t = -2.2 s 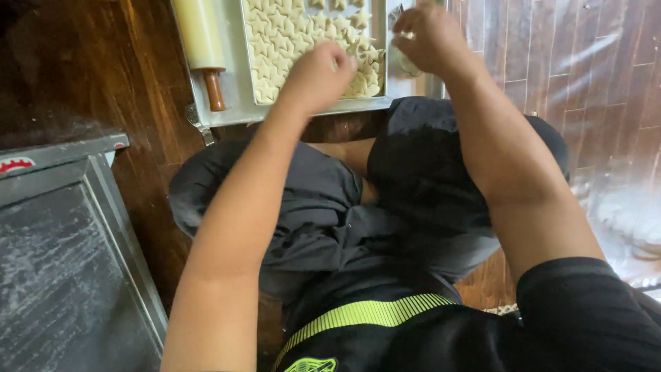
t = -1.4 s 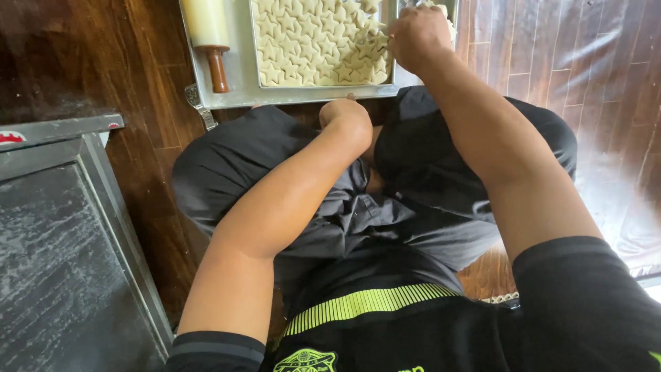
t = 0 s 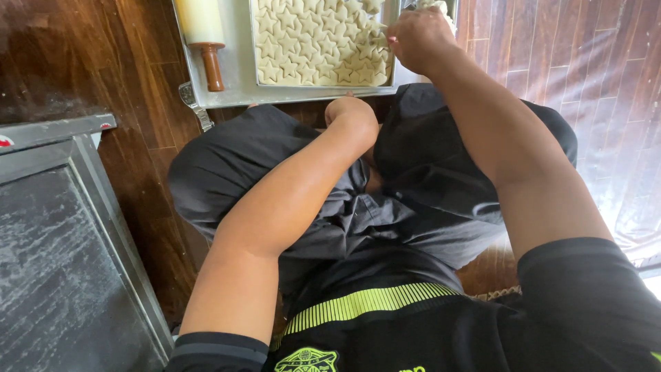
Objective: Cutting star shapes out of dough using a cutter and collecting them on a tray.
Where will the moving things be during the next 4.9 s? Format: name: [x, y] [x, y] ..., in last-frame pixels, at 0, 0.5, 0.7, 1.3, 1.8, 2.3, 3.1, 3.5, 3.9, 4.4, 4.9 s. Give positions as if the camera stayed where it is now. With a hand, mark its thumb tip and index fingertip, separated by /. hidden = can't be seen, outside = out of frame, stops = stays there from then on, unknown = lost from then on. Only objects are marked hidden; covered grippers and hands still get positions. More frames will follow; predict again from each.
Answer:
square metal tray of star-cut dough: [323, 37] [323, 37] [323, 37] [323, 37] [327, 27] [325, 28] [328, 34] [327, 35] [329, 38] [329, 39] [335, 27]
left hand: [358, 131]/[347, 95] [370, 125]/[346, 94] [366, 128]/[347, 93] [365, 129]/[351, 98] [359, 92]/[357, 95] [360, 91]/[359, 94] [359, 95]/[359, 97] [356, 88]/[356, 93] [348, 89]/[348, 92] [345, 90]/[347, 92] [260, 36]/[249, 31]
right hand: [394, 39]/[397, 39] [399, 35]/[401, 36] [402, 35]/[406, 38] [412, 33]/[413, 19] [401, 34]/[413, 34] [397, 24]/[406, 21] [417, 40]/[418, 40] [398, 76]/[395, 72] [386, 75]/[390, 74] [397, 75]/[400, 74] [406, 77]/[416, 77]

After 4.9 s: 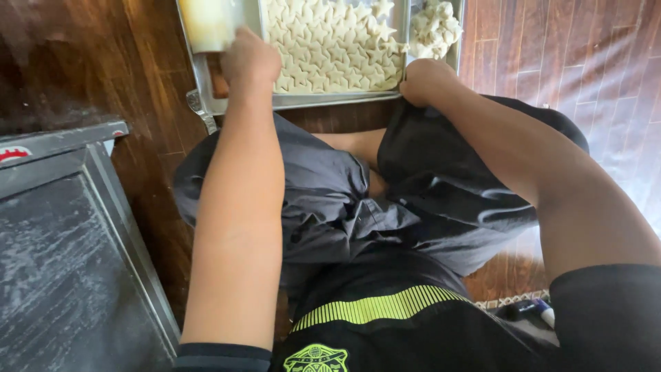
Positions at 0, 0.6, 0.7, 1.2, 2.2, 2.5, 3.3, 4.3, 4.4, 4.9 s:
square metal tray of star-cut dough: [334, 41] [319, 25] [317, 24] [318, 30] [317, 32] [321, 29] [322, 25] [320, 27] [321, 25] [318, 31]
left hand: [263, 50]/[253, 46] [267, 61]/[254, 55] [266, 61]/[254, 53] [260, 57]/[253, 51] [361, 72]/[362, 65] stops
right hand: [408, 86]/[418, 86] [404, 38]/[393, 35] [401, 42]/[391, 42] [400, 53]/[394, 52] [396, 57]/[398, 54] [402, 73]/[400, 65] [394, 68]/[396, 58] [415, 57]/[402, 44] [412, 54]/[400, 47] [400, 92]/[409, 88]

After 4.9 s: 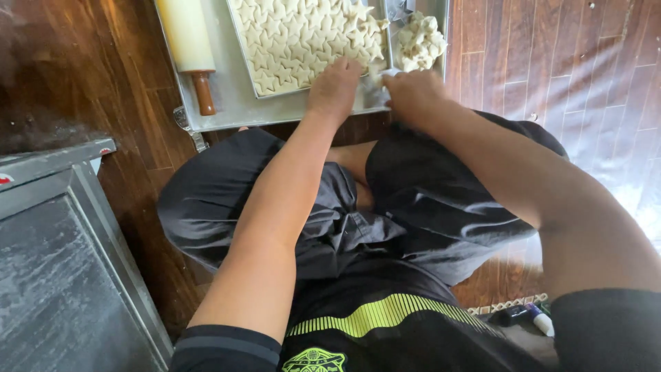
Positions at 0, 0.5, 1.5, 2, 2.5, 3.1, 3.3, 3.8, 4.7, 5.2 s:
square metal tray of star-cut dough: [309, 39] [320, 36] stops
small lump of dough scraps: hidden hidden [359, 92] [341, 94] [341, 94] [341, 94] [341, 94] [341, 94] [341, 94] [324, 102]
left hand: [350, 79]/[353, 73] [321, 80]/[322, 74] [319, 78]/[320, 75] [318, 77]/[319, 72] [321, 79]/[321, 76] [318, 79]/[317, 77] [318, 77]/[317, 74] [317, 81]/[317, 76] [287, 86]/[286, 80] [284, 84]/[284, 78]
right hand: [394, 98]/[404, 93] [385, 72]/[389, 60] [371, 71]/[366, 66] [373, 79]/[371, 74] [370, 81]/[367, 80] [363, 76]/[357, 70] [366, 85]/[357, 80] [360, 77]/[358, 55] [367, 84]/[346, 71] [355, 106]/[340, 95]

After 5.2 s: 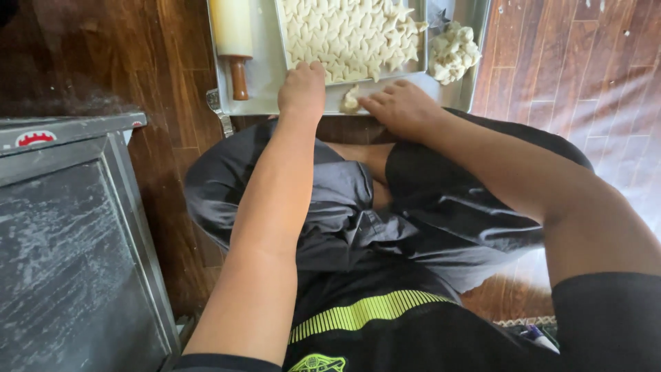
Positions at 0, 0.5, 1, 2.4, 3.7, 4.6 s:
right hand: [381, 107]/[367, 95] [381, 79]/[381, 71] [388, 94]/[386, 86] [368, 72]/[363, 71] [370, 75]/[366, 72] [374, 73]/[367, 68]

